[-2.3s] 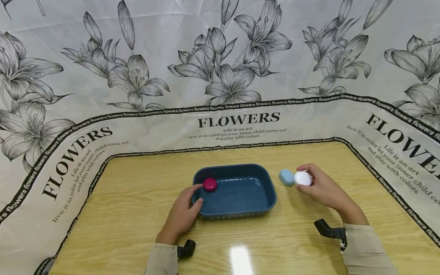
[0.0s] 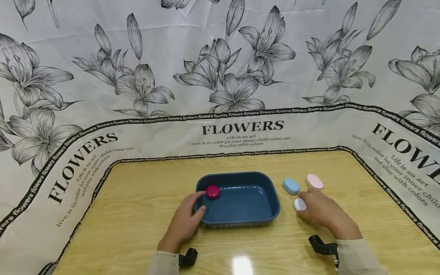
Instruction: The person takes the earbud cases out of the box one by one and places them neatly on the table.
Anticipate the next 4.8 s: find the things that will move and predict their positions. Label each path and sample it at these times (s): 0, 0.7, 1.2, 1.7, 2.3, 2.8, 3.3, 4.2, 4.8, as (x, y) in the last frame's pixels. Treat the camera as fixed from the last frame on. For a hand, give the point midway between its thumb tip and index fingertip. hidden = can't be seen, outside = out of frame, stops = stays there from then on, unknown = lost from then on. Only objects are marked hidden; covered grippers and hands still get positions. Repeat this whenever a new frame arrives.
right hand: (303, 205) (303, 203) (303, 201) (305, 201) (295, 198) (292, 200) (290, 193) (288, 193) (281, 185)

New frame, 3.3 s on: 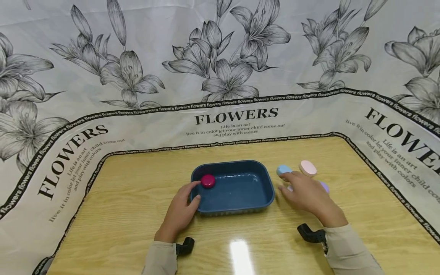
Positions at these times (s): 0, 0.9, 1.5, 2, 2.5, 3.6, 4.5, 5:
right hand: (285, 181) (283, 181) (275, 174) (263, 172) (253, 173) (244, 171) (232, 170) (224, 175)

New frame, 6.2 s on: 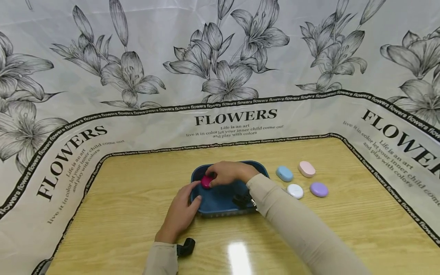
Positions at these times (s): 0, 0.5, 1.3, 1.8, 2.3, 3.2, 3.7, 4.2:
magenta earbud case: (207, 182) (206, 183) (204, 187) (206, 190) (207, 189) (214, 184) (219, 181) (221, 179)
right hand: (214, 180) (212, 182) (211, 186) (214, 187) (215, 188) (221, 183) (224, 177) (227, 175)

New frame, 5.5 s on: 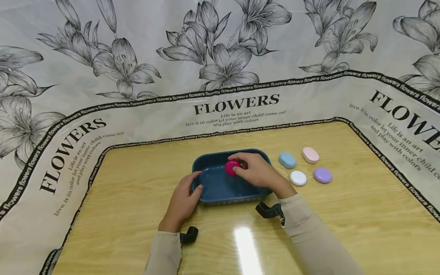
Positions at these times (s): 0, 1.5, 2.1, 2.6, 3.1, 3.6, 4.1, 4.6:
magenta earbud case: (233, 168) (258, 170) (266, 167) (286, 172) (308, 180) (310, 192) stops
right hand: (237, 164) (262, 165) (271, 164) (292, 168) (313, 176) (313, 188) (311, 192) (309, 193)

